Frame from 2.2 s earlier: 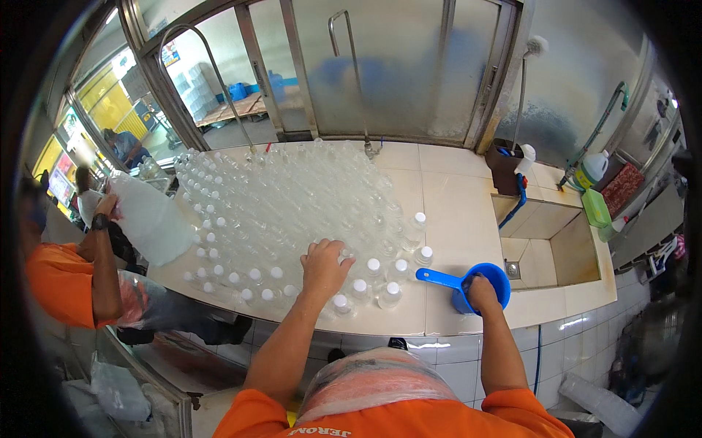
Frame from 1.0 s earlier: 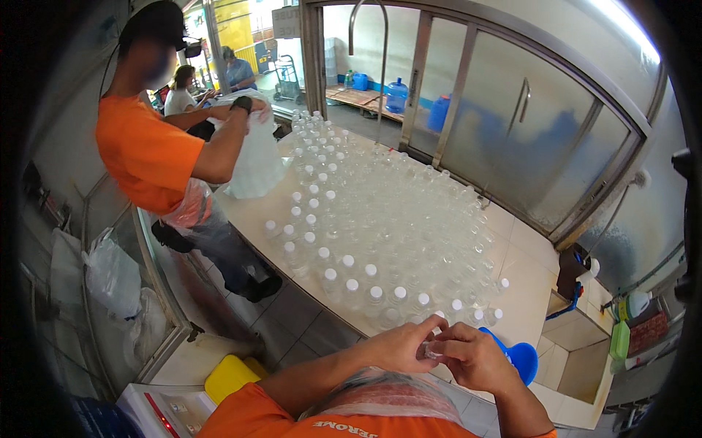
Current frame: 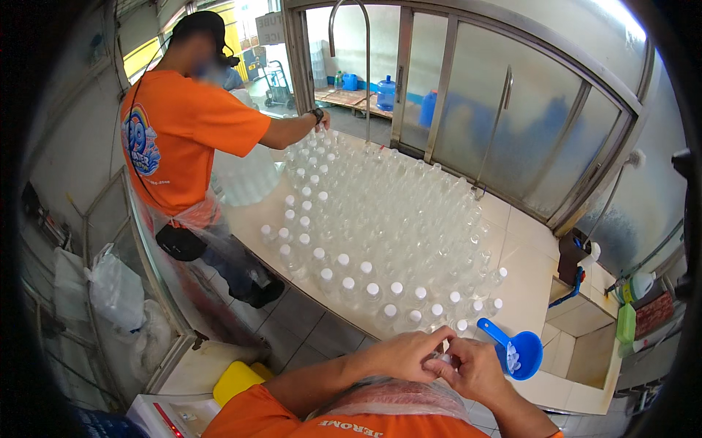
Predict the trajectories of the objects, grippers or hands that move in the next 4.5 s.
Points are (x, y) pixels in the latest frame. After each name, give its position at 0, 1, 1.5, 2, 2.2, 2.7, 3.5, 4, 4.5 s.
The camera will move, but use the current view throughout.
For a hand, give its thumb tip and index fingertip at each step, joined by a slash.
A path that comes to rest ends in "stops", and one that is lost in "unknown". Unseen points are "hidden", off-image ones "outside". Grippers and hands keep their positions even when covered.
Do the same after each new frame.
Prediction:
clear plastic bottle: (441, 354) (440, 364) (435, 282) (445, 276) (436, 289) stops
clear plastic bottle: hidden hidden hidden hidden hidden (393, 266) (437, 320) (428, 349) (435, 355)
white bottle cap: (445, 346) (440, 295) (436, 268) (450, 268) (439, 281) stops
left hand: (438, 374)/(452, 338) (439, 386)/(453, 359) (454, 288)/(450, 273) (451, 283)/(448, 266) (439, 283)/(437, 267) (409, 282)/(409, 267) (447, 332)/(444, 298) (433, 356)/(441, 324) (435, 373)/(456, 339)
right hand: (435, 368)/(443, 352) (443, 363)/(451, 358) (520, 326)/(522, 326) (500, 350)/(502, 349) (509, 346)/(510, 342) (516, 350)/(517, 344) (459, 330)/(449, 315) (435, 349)/(433, 340) (440, 364)/(434, 353)

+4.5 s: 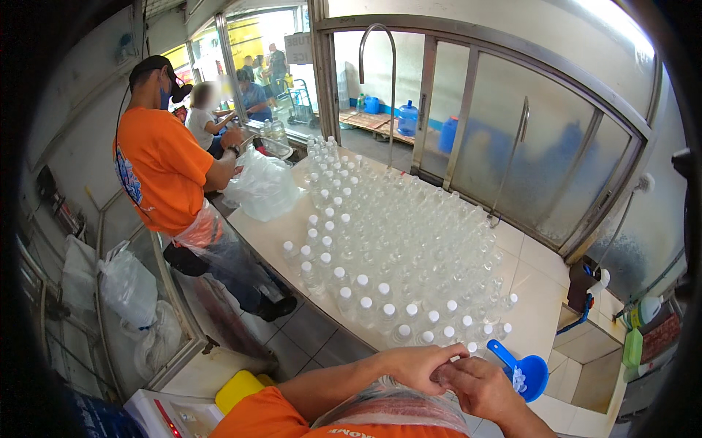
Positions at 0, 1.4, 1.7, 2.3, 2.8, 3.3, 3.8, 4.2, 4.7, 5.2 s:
clear plastic bottle: (445, 372) (453, 355) (472, 335) (426, 298) (425, 304) stops
clear plastic bottle: hidden hidden hidden hidden (384, 282) (402, 268) (439, 356) (421, 363) (427, 366) (430, 373)
white bottle cap: hidden hidden hidden hidden hidden (536, 371) (462, 351) (456, 357) (448, 365) (440, 373)
left hand: (443, 390)/(465, 359) (431, 360)/(434, 331) (468, 349)/(473, 310) (426, 295)/(424, 276) (401, 299)/(399, 283) (415, 272)/(410, 251) (443, 372)/(441, 345) (430, 380)/(434, 353) (431, 387)/(447, 359) (434, 390)/(448, 362)
right hand: (449, 381)/(444, 370) (499, 341)/(500, 361) (490, 327)/(504, 326) (513, 373)/(517, 370) (512, 372)/(516, 369) (541, 367)/(540, 358) (462, 363)/(458, 343) (435, 376)/(419, 363) (442, 381)/(429, 370) (435, 383)/(440, 372)

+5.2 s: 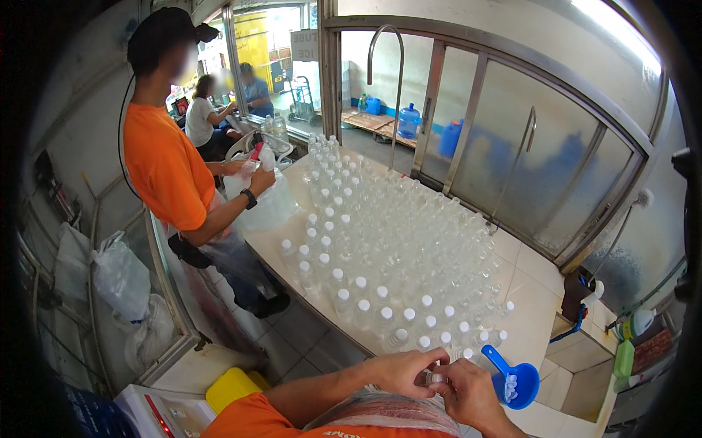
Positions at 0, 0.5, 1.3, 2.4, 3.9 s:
clear plastic bottle: (428, 378) (428, 375) (439, 377) (443, 368) (407, 298)
white bottle cap: (438, 378) (438, 374) hidden hidden (413, 291)
left hand: (430, 394)/(445, 367) (431, 393)/(442, 360) (439, 393)/(441, 375) (425, 343)/(430, 348) (405, 299)/(409, 286)
right hand: (432, 388)/(437, 377) (428, 384)/(441, 370) (445, 369)/(454, 375) (477, 364)/(492, 369) (479, 320)/(476, 312)

